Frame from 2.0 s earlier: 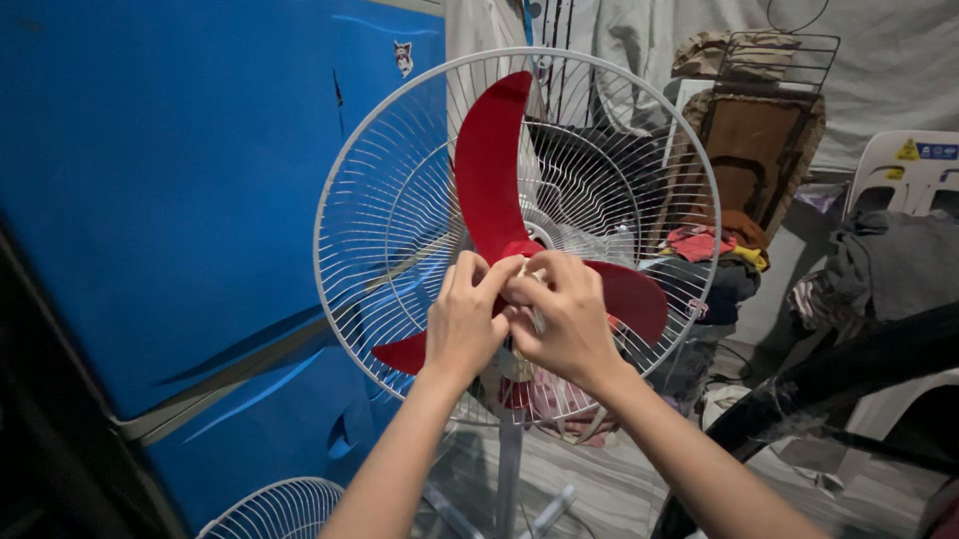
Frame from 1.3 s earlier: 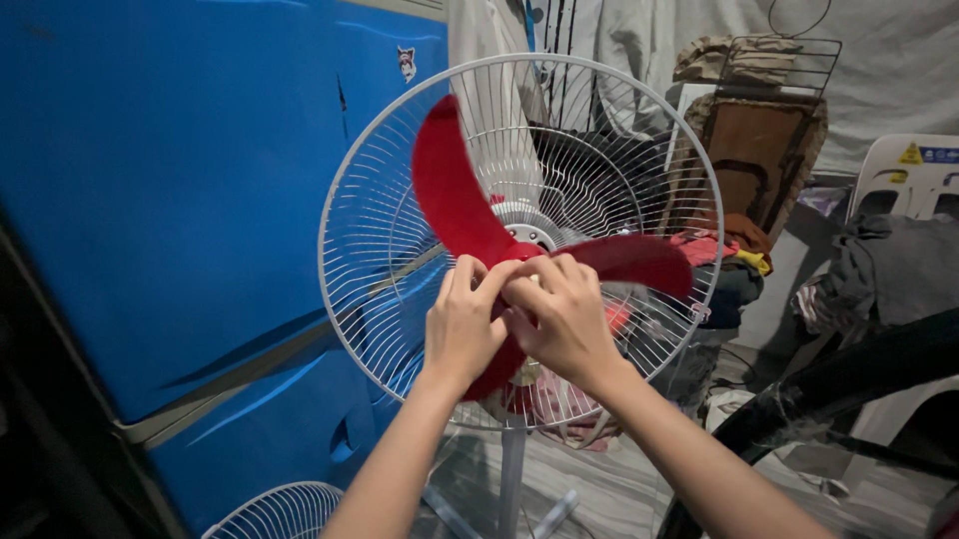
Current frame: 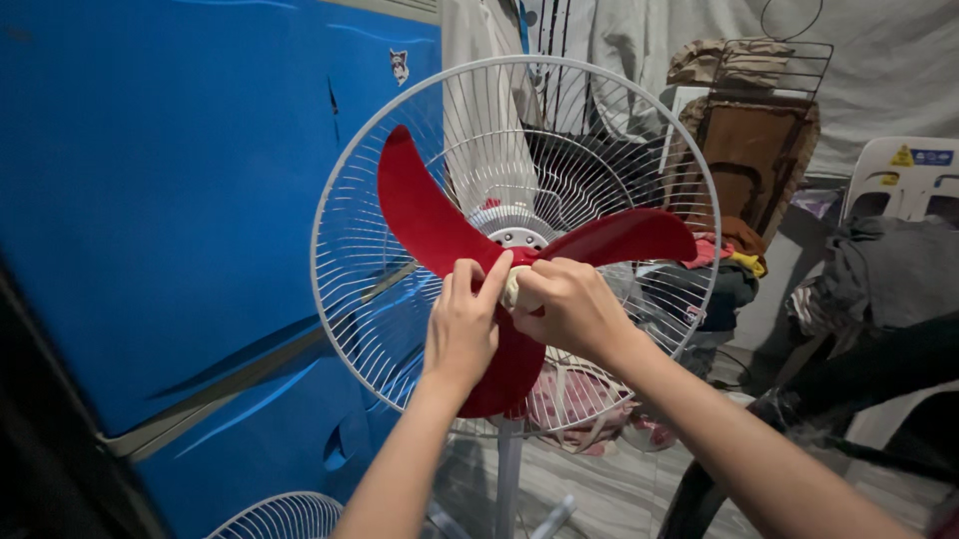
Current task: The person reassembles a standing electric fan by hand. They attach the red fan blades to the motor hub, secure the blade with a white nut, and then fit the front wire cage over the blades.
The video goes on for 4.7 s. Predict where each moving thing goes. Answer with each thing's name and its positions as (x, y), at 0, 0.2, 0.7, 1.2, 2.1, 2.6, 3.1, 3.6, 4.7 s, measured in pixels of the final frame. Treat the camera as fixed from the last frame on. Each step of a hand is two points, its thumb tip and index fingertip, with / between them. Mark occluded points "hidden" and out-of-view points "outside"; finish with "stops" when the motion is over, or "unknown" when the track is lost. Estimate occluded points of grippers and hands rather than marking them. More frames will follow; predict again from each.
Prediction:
red three-blade fan propeller: (518, 275) (518, 275) (518, 272) (532, 250) stops
front wire cage with red center cap: (285, 523) (285, 523) (285, 523) (285, 523) (285, 523) outside outside outside (452, 370)
left hand: (488, 315)/(508, 250) (486, 313)/(506, 251) (491, 316)/(508, 247) (426, 367)/(419, 312) outside outside outside outside outside/(241, 45)
right hand: (522, 308)/(534, 298) (522, 305)/(532, 298) (527, 307)/(525, 297) (526, 312)/(533, 271) (276, 517)/(257, 487) outside outside outside/(273, 496) (769, 97)/(707, 94)

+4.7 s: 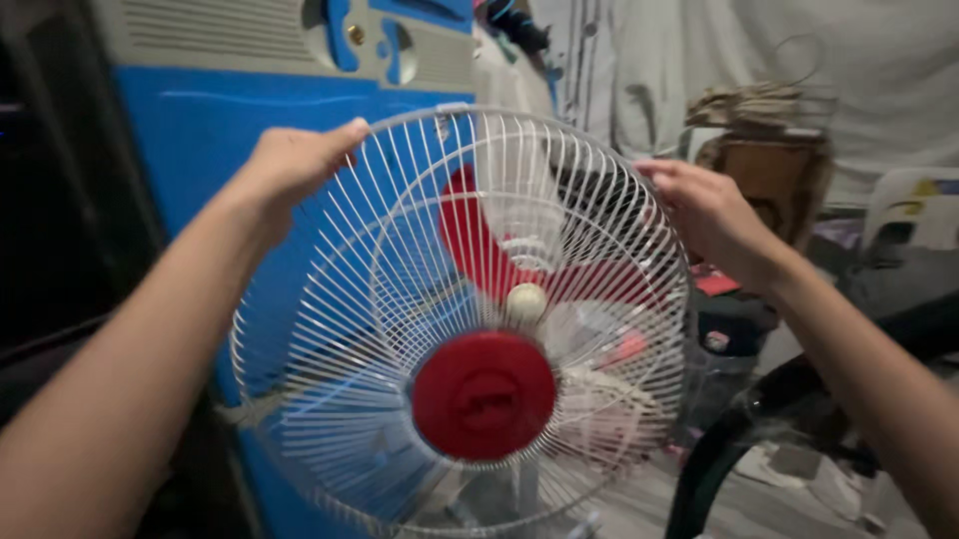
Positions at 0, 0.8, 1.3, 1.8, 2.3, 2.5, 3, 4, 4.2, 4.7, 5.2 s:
front wire cage with red center cap: (472, 352) (562, 307) (568, 296) (564, 294) (558, 297) (568, 301) (558, 302) (552, 297) stops
left hand: (365, 130)/(359, 167) (488, 143)/(477, 179) (499, 138)/(481, 161) (494, 139)/(481, 161) (493, 140)/(477, 167) (493, 143)/(478, 166) (488, 147)/(476, 163) (400, 235)/(403, 236) (396, 239)/(398, 240) (393, 250)/(388, 254) (394, 257)/(392, 256)
right hand: (668, 179)/(637, 176) (552, 129)/(553, 139) (554, 128)/(557, 137) (552, 129)/(555, 131) (556, 130)/(553, 137) (555, 132)/(555, 134) (551, 138)/(550, 136) (543, 140)/(546, 139) (539, 144)/(541, 141) (602, 133)/(608, 135) (617, 145)/(620, 148)

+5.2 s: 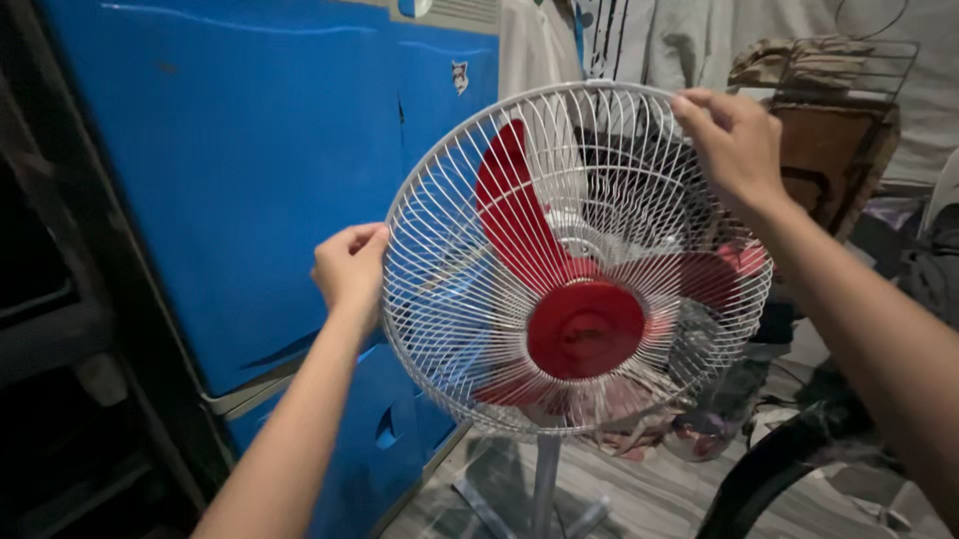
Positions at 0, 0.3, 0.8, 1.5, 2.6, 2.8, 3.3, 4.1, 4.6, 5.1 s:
front wire cage with red center cap: (581, 296) (583, 296) (582, 296) (576, 295) (575, 295) (577, 293) (573, 292) (587, 289) (585, 279) (580, 274)
left hand: (383, 231)/(381, 229) (388, 229)/(387, 229) (391, 232)/(367, 227) (375, 240)/(387, 242) (376, 251)/(353, 236) (375, 252)/(351, 237) (364, 251)/(341, 234) (362, 269)/(375, 247) (391, 278)/(377, 260) (408, 378)/(430, 366)
right hand: (680, 103)/(677, 106) (731, 153)/(738, 143) (771, 200)/(766, 219) (774, 231)/(761, 247) (773, 231)/(772, 218) (776, 227)/(767, 218) (773, 228)/(756, 239) (788, 216)/(783, 221) (774, 224)/(757, 235) (748, 344)/(714, 326)

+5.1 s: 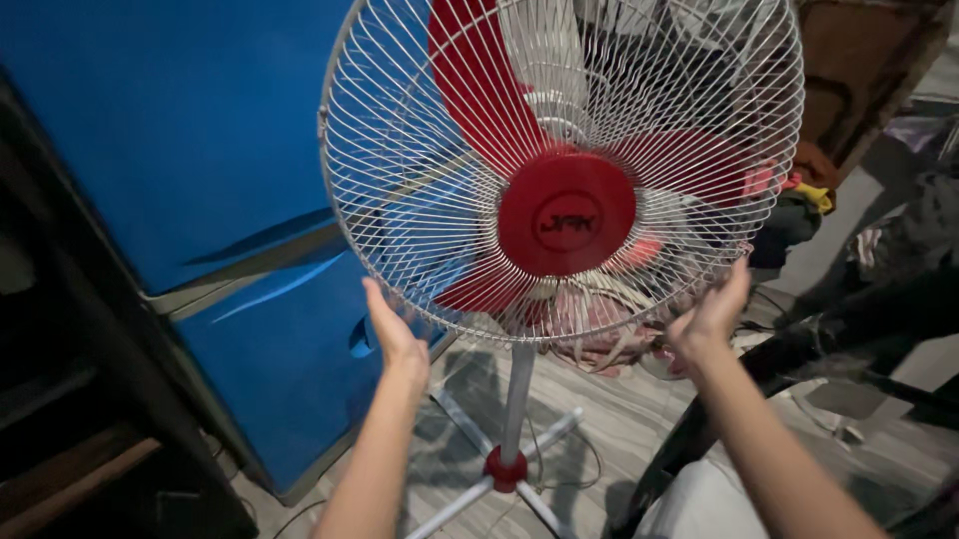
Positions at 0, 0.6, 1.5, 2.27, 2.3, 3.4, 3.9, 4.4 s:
front wire cage with red center cap: (565, 177) (570, 200) (576, 193) (569, 194) (569, 194) (581, 160) (558, 167) (570, 182)
left hand: (365, 283)/(394, 273) (439, 289)/(425, 281) (481, 304)/(450, 288) (475, 300)/(433, 286) (475, 300)/(433, 285) (419, 329)/(424, 321) (412, 321)/(427, 315) (425, 310)/(431, 319)
right hand: (741, 264)/(707, 244) (724, 284)/(693, 273) (721, 288)/(686, 298) (716, 300)/(694, 313) (715, 301)/(693, 313) (732, 275)/(696, 258) (722, 275)/(689, 262) (697, 302)/(685, 297)

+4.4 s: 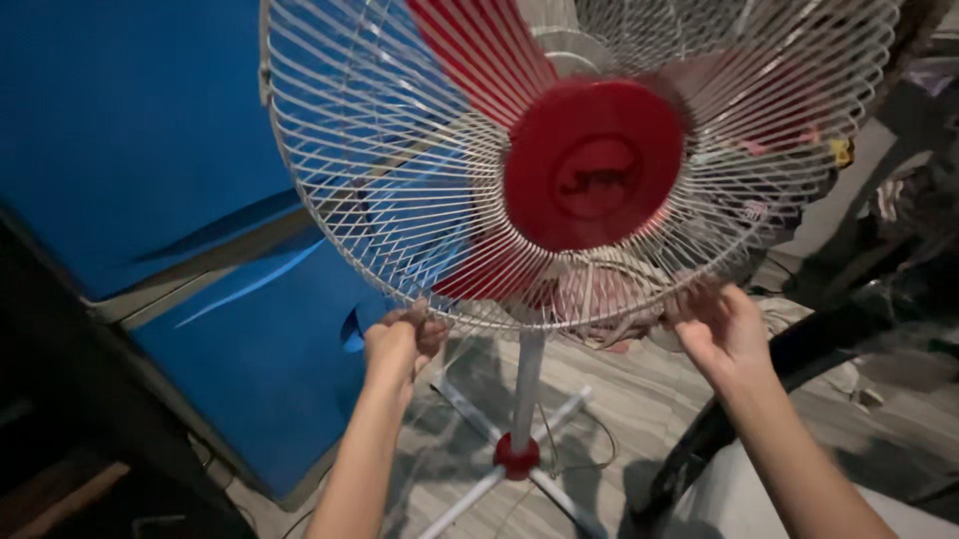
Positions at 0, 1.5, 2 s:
left hand: (420, 305)/(427, 315) (372, 270)/(375, 263) (483, 321)/(492, 284)
right hand: (716, 281)/(701, 276) (698, 287)/(683, 280) (819, 275)/(762, 258)

